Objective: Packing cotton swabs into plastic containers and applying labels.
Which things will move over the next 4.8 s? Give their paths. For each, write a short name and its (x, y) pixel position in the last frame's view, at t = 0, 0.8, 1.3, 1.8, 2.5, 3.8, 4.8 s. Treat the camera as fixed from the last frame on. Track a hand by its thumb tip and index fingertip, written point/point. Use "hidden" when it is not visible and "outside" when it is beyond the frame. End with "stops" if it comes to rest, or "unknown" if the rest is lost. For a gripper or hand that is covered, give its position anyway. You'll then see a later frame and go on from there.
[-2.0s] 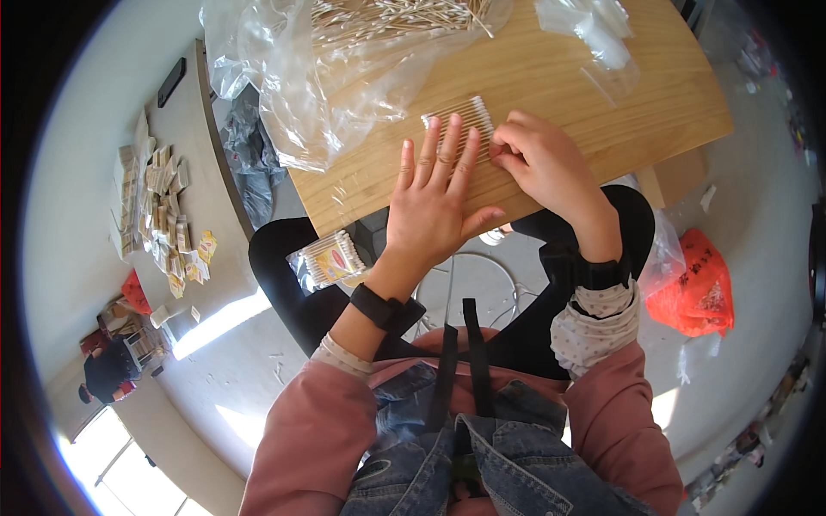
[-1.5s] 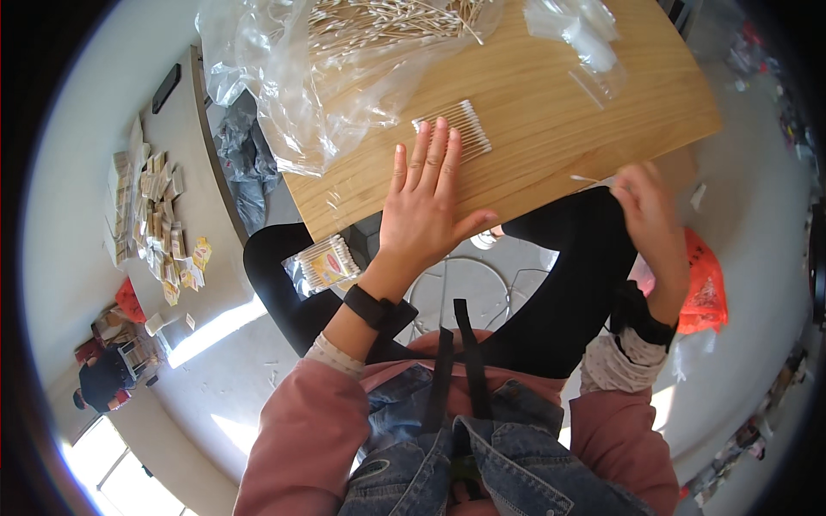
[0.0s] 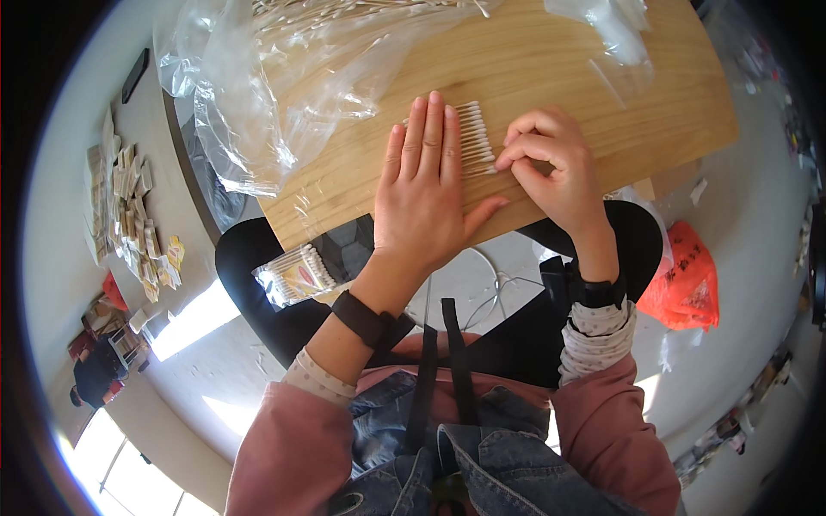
row of cotton swabs: (449, 142) (450, 143) (450, 145) (449, 144) (450, 146) (450, 162) (456, 170)
right hand: (518, 154)/(510, 161) (510, 144)/(504, 150) (512, 133)/(505, 142) (507, 125)/(500, 134) (508, 121)/(497, 130) (496, 80)/(502, 78) (520, 166)/(510, 177)

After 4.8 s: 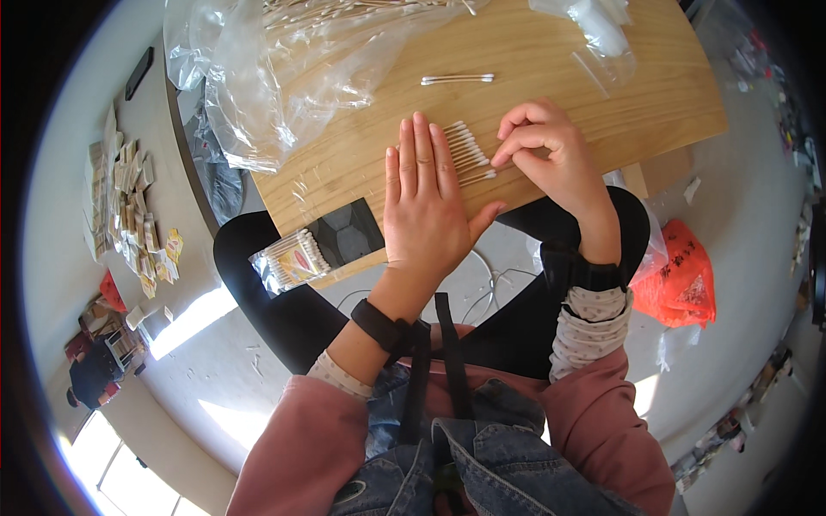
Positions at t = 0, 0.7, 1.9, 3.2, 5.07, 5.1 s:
row of cotton swabs: (448, 157) (450, 158) (449, 156) (446, 175) (438, 182) (438, 182)
right hand: (510, 154)/(500, 164) (501, 137)/(495, 147) (496, 122)/(479, 124) (503, 113)/(484, 84) (428, 174)/(409, 168) (430, 172)/(410, 167)

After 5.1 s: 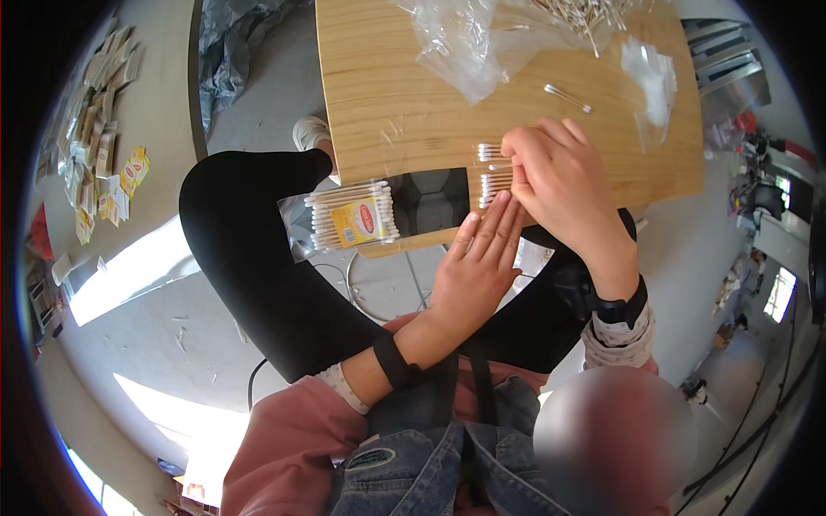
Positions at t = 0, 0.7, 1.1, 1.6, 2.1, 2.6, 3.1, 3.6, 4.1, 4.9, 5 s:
row of cotton swabs: (514, 174) (502, 163) (508, 167) (505, 168) (500, 162) (503, 159) (498, 162) (496, 164) (517, 177) stops
pair of cotton swabs: (568, 98) (568, 98) (536, 102) (503, 136) (503, 136) hidden hidden hidden hidden hidden hidden
left hand: (514, 271)/(515, 209) (524, 241)/(519, 165) (487, 221)/(485, 151) (499, 228)/(471, 139) (474, 227)/(454, 122) (525, 222)/(491, 126) (522, 224)/(484, 132) (525, 221)/(489, 133) (533, 220)/(493, 131) (456, 175)/(440, 102) (444, 177)/(433, 105)
right hand: (525, 165)/(521, 154) (605, 134)/(609, 124) (556, 105)/(559, 102) (561, 149)/(560, 135) (502, 194)/(534, 170) (557, 181)/(566, 161) (549, 178)/(555, 159) (530, 175)/(530, 162) (659, 254)/(663, 243) (581, 159)/(554, 123) (559, 140)/(556, 108)

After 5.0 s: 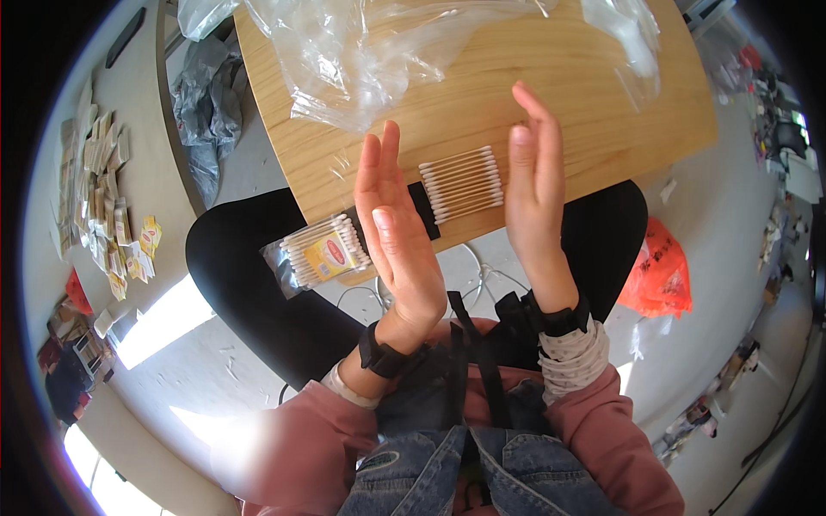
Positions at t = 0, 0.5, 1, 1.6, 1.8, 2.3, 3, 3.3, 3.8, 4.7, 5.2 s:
row of cotton swabs: (461, 184) (447, 181) (454, 185) (454, 185) (452, 186) (453, 186) (452, 187) (453, 186) (452, 188) (455, 189) (444, 198)
left hand: (375, 208)/(369, 131) (411, 198)/(396, 128) (438, 262)/(428, 236) (447, 252)/(433, 214) (445, 247)/(430, 208) (451, 234)/(429, 198) (451, 226)/(425, 191) (452, 220)/(424, 184) (444, 219)/(418, 175) (426, 215)/(403, 186) (479, 230)/(438, 154)
right hand: (515, 127)/(512, 90) (444, 129)/(436, 76) (448, 126)/(430, 78) (449, 127)/(429, 79) (450, 128)/(429, 78) (448, 128)/(430, 79) (444, 127)/(429, 78) (445, 125)/(430, 78) (444, 131)/(430, 79) (439, 124)/(429, 76) (458, 116)/(453, 76)

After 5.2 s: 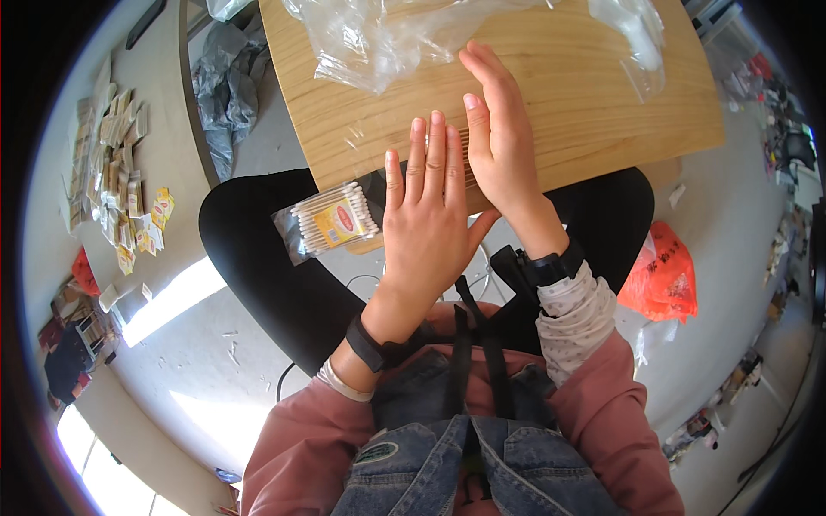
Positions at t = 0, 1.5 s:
left hand: (488, 208)/(449, 130) (487, 188)/(453, 106)
right hand: (469, 95)/(465, 57) (683, 240)/(684, 228)

